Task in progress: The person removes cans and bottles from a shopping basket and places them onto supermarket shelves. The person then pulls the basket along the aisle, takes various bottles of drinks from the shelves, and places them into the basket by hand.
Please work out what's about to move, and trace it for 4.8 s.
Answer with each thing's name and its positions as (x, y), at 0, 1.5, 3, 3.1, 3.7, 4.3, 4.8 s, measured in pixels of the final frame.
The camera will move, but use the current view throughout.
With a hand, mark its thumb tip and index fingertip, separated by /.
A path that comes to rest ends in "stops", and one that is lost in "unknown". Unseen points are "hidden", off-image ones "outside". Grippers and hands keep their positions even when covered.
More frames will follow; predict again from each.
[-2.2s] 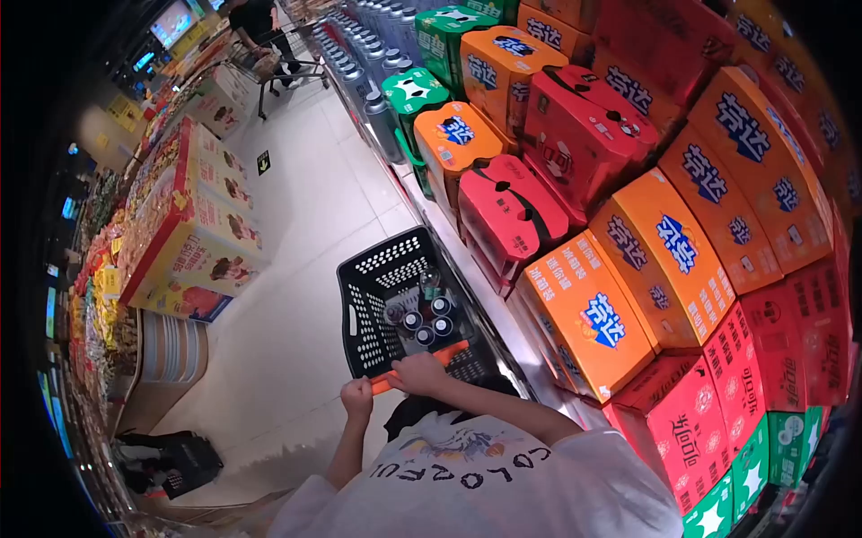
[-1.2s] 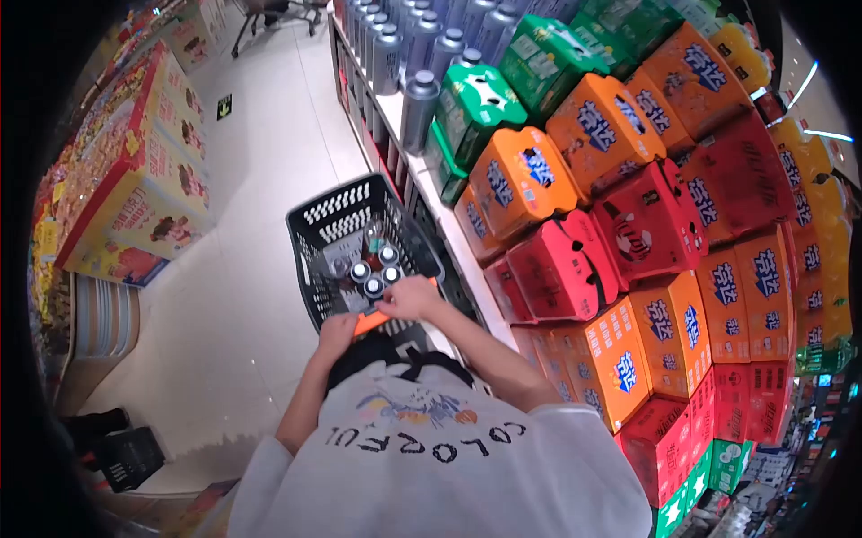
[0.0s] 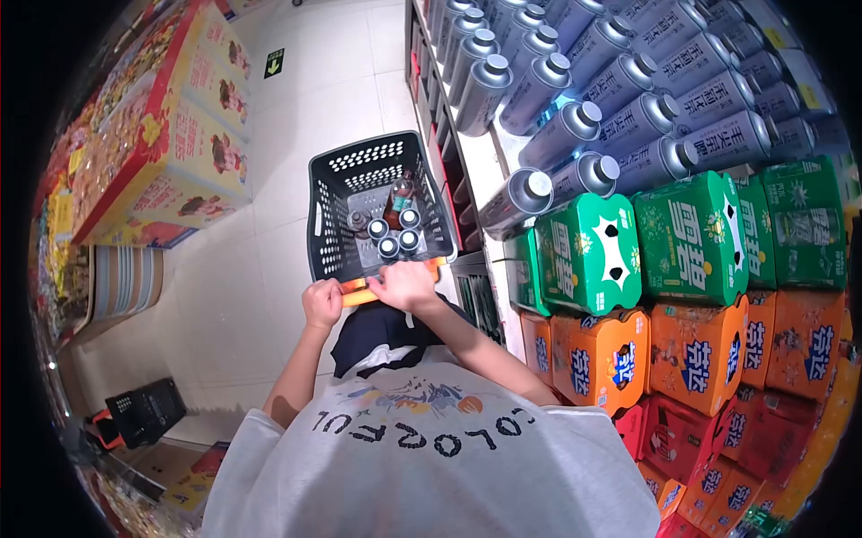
black shopping basket with orange handle: (380, 213) (367, 128) (369, 163) stops
tall silver tea beer can: (388, 246) (388, 246) (379, 199) (381, 199) (358, 165) (368, 134) (506, 140)
left hand: (334, 286)/(337, 293) (328, 199)/(330, 203) (361, 203)/(366, 216) (365, 201)/(374, 217) (355, 170)/(368, 182) (358, 136)/(391, 152) (458, 141)/(479, 159)
right hand: (371, 283)/(390, 283) (360, 195)/(373, 206) (373, 201)/(394, 206) (374, 200)/(395, 199) (349, 174)/(369, 149) (344, 145)/(383, 86) (511, 129)/(572, 83)

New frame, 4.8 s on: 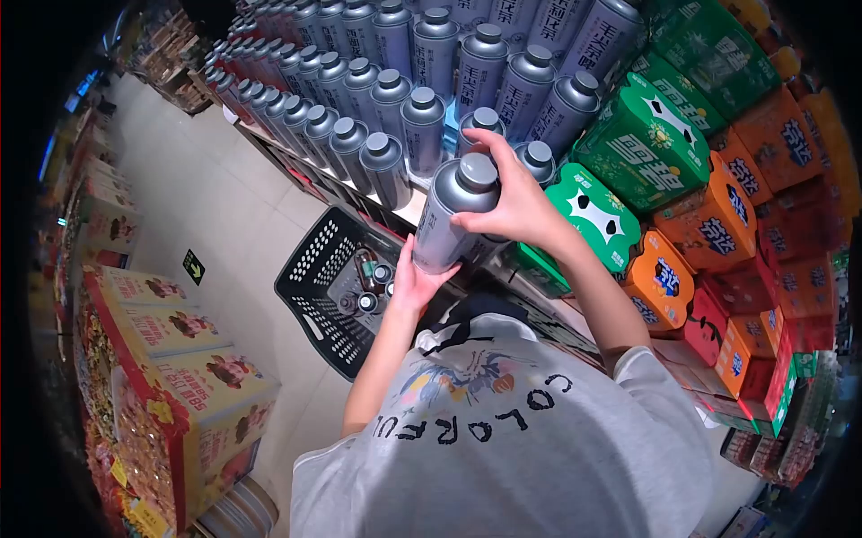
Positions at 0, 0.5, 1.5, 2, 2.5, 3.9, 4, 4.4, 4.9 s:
tall silver tea beer can: (453, 213) (436, 195) (425, 188) (424, 193) (430, 198) stops
left hand: (410, 234)/(436, 230) (404, 220)/(421, 212) (450, 216)/(415, 190) (448, 222)/(412, 196) (452, 221)/(412, 199) (380, 339)/(383, 356) (378, 339)/(380, 354) (374, 339)/(376, 351) (373, 338)/(374, 348)
right hand: (462, 220)/(469, 133) (446, 200)/(445, 140) (438, 206)/(405, 148) (441, 211)/(404, 157) (478, 172)/(452, 136) (393, 345)/(398, 335) (387, 347)/(397, 337) (385, 345)/(396, 336) (381, 335)/(381, 325)

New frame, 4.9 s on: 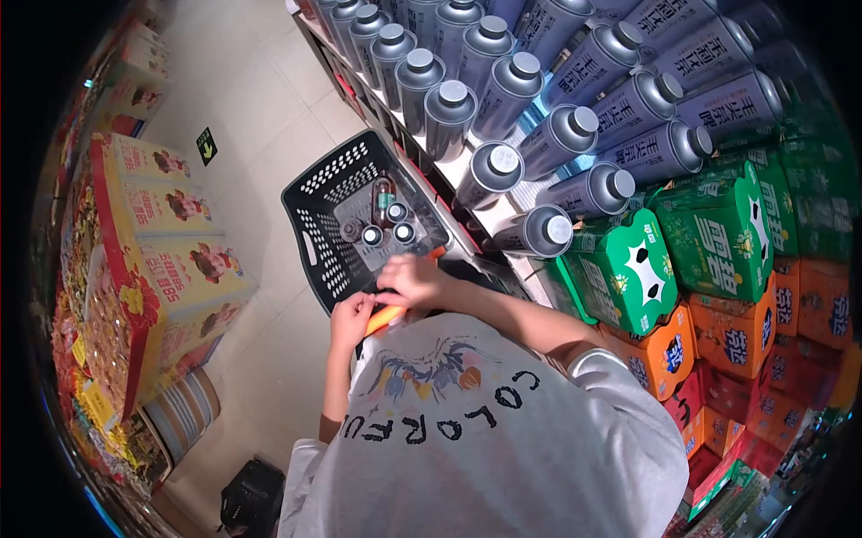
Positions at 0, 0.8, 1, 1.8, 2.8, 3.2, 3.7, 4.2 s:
black shopping basket with orange handle: (362, 222) (360, 225) (359, 224) (357, 224) (348, 215) stops
tall silver tea beer can: (488, 176) (490, 180) (499, 187) (499, 195) (512, 190) stops
left hand: (372, 296)/(369, 304) (370, 297)/(370, 305) (370, 299)/(370, 306) (374, 295)/(371, 298) (357, 303)/(355, 298) (345, 307)/(343, 302) (306, 313)/(315, 314) (328, 285)/(330, 282)
right hand: (383, 301)/(386, 288) (490, 190)/(496, 145) (496, 196)/(504, 155) (492, 197)/(519, 155) (386, 304)/(396, 300) (361, 236)/(369, 234) (388, 233)/(414, 215) (394, 238)/(412, 223)

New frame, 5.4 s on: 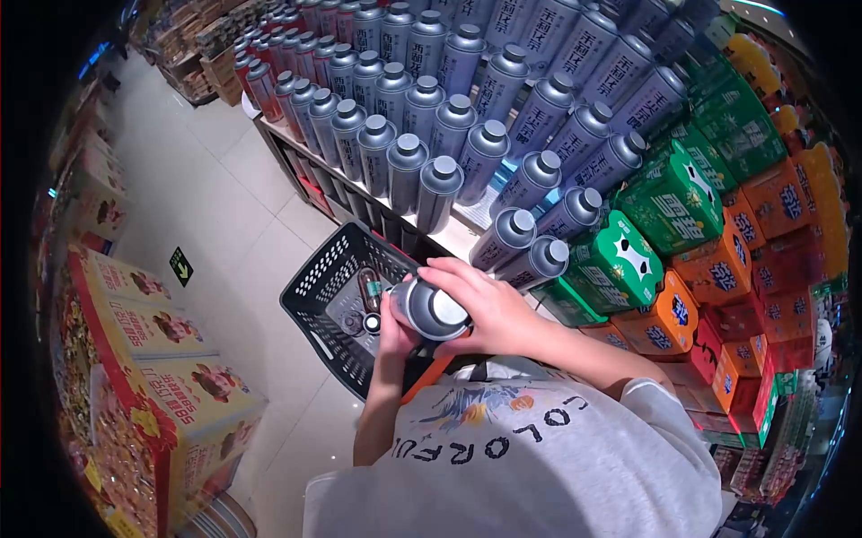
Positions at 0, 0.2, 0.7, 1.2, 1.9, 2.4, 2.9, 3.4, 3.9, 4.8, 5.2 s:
black shopping basket with orange handle: (353, 304) (353, 304) (353, 304) (353, 304) (353, 304) (366, 304) (340, 281) (292, 250) (251, 221) (217, 166) (208, 155)
tall silver tea beer can: (426, 308) (457, 248) (452, 228) (465, 215) (470, 214) (470, 214) (470, 214) (470, 214) hidden hidden hidden
left hand: (384, 292)/(414, 277) (420, 249)/(446, 246) (438, 226)/(463, 226) (440, 209)/(469, 222) (400, 304)/(406, 299) (407, 372)/(414, 390) (360, 342)/(368, 355) (290, 291)/(295, 305) (237, 246)/(241, 258) (190, 191)/(191, 203) (186, 175)/(188, 185)
right hand: (446, 348)/(426, 275) (476, 269)/(471, 216) (469, 249)/(461, 198) (478, 226)/(467, 178) (456, 303)/(447, 275) (429, 359)/(435, 349) (384, 316)/(391, 308) (307, 263)/(317, 257) (252, 220)/(263, 218) (200, 165)/(209, 166) (194, 156)/(204, 157)

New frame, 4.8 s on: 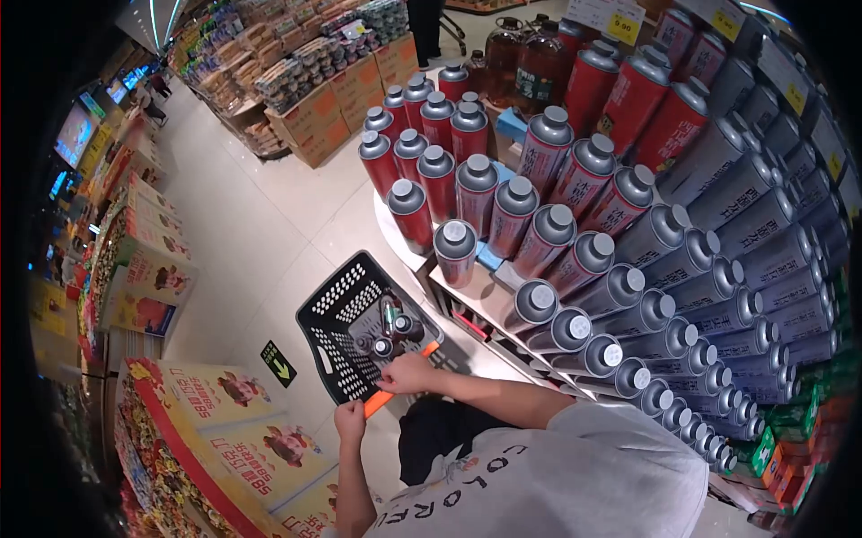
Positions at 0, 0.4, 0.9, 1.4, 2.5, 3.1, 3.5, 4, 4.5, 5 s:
black shopping basket with orange handle: (366, 332) (339, 313) (313, 310) (313, 309) (365, 325) stops
tall red and white can: (401, 324) (401, 324) (401, 324) (401, 324) (401, 324) (401, 324) (397, 318) (407, 325) (386, 322) (350, 344)
tall red can: (381, 347) (381, 347) (381, 347) (381, 347) (381, 343) (399, 344) stops
left hand: (358, 400)/(363, 414) (339, 372)/(345, 382) (345, 374)/(350, 373) (350, 393)/(357, 402) (377, 348)/(377, 349) (389, 348)/(392, 348) (390, 347)/(390, 348) (394, 344)/(391, 342) (368, 316)/(383, 311) (326, 324)/(349, 317)
right hand: (382, 387)/(395, 383) (356, 360)/(371, 358) (362, 357)/(369, 355) (370, 373)/(378, 374) (381, 347)/(378, 333) (397, 356)/(397, 339) (387, 327)/(394, 316) (400, 334)/(404, 316) (372, 323)/(375, 302) (322, 365)/(325, 317)

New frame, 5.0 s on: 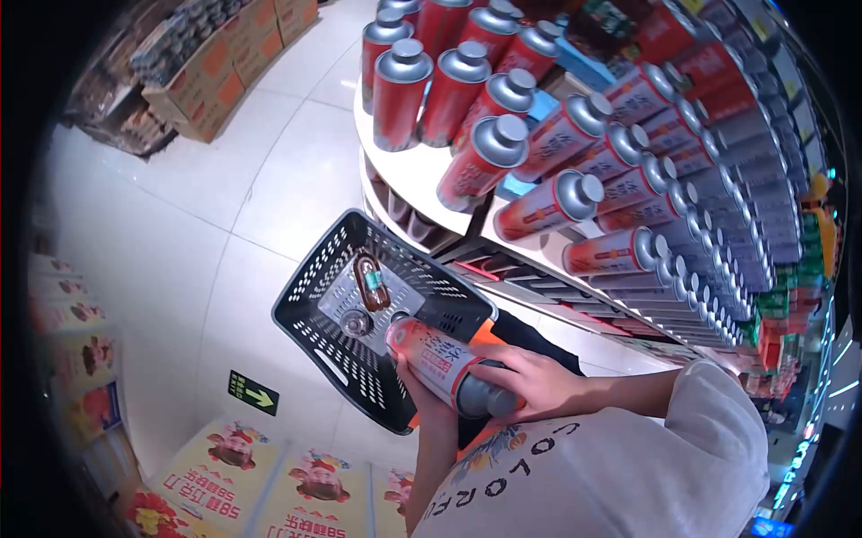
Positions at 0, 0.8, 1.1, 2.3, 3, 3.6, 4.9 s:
black shopping basket with orange handle: (377, 316) (377, 316) (377, 316) (377, 316) (379, 314) (346, 276) (302, 193)
tall red and white can: (444, 366) (600, 250) (579, 228) (580, 228) (581, 231) (581, 231) hidden
left hand: (398, 355)/(425, 332) (578, 275)/(582, 277) (579, 250)/(586, 251) (559, 252)/(563, 251) (475, 407)/(469, 418) (399, 361)/(394, 376) (280, 195)/(272, 218)
right hand: (495, 427)/(473, 364) (649, 280)/(655, 227) (624, 262)/(634, 210) (628, 246)/(643, 203) (510, 403)/(502, 388) (419, 363)/(431, 352) (290, 191)/(309, 201)

